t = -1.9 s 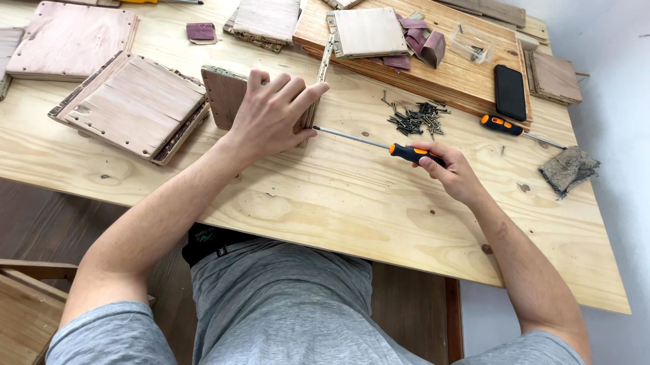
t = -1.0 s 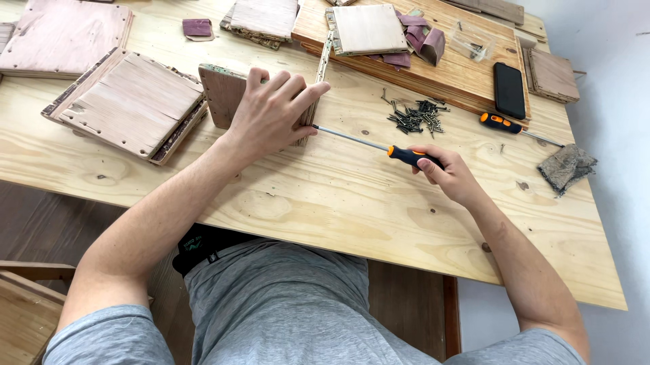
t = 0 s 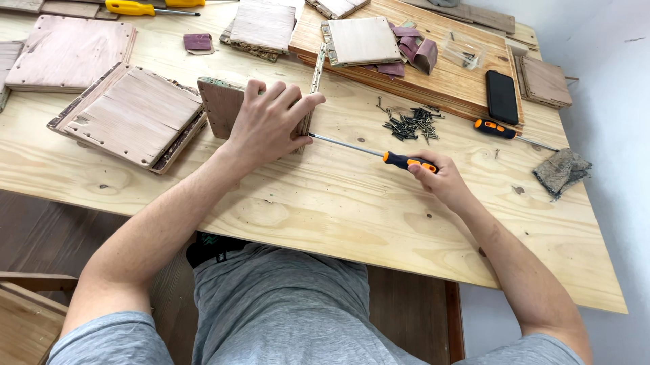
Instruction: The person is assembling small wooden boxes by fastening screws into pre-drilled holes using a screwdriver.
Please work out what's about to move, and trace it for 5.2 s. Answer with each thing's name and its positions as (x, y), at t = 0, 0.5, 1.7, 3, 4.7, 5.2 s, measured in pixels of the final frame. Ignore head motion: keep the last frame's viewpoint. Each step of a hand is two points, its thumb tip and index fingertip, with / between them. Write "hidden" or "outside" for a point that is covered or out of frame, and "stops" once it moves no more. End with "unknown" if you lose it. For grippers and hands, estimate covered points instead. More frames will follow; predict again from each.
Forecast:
L-shaped plywood box assembly: (239, 109) (239, 110) (239, 112) (239, 108) (262, 116) (262, 116)
left hand: (306, 143)/(321, 96) (307, 141)/(318, 97) (315, 113)/(318, 99) (320, 120)/(319, 95) unknown
right hand: (409, 166)/(403, 158) (417, 163)/(403, 162) (424, 145)/(409, 146) (425, 143)/(422, 134) (425, 151)/(417, 144) (422, 152)/(415, 145)

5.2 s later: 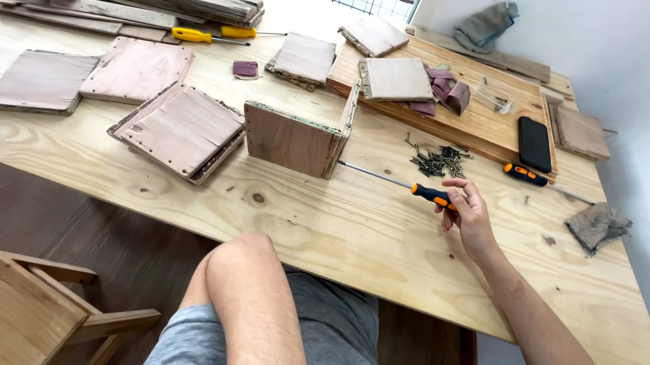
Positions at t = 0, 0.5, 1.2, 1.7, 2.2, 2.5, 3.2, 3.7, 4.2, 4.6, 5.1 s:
black and orange screwdriver: (414, 189) (417, 189) (419, 187) (417, 188) (416, 192) (418, 193) (421, 192) (416, 201) (418, 201) (402, 212) (399, 212)
right hand: (453, 191)/(446, 183) (454, 192)/(446, 187) (452, 196)/(458, 176) (456, 193)/(450, 182) (453, 190)/(442, 186) (452, 191)/(448, 182) (449, 205)/(462, 177) (448, 201)/(435, 196) (431, 217)/(442, 191) (419, 216)/(416, 208) (359, 163)/(354, 172)

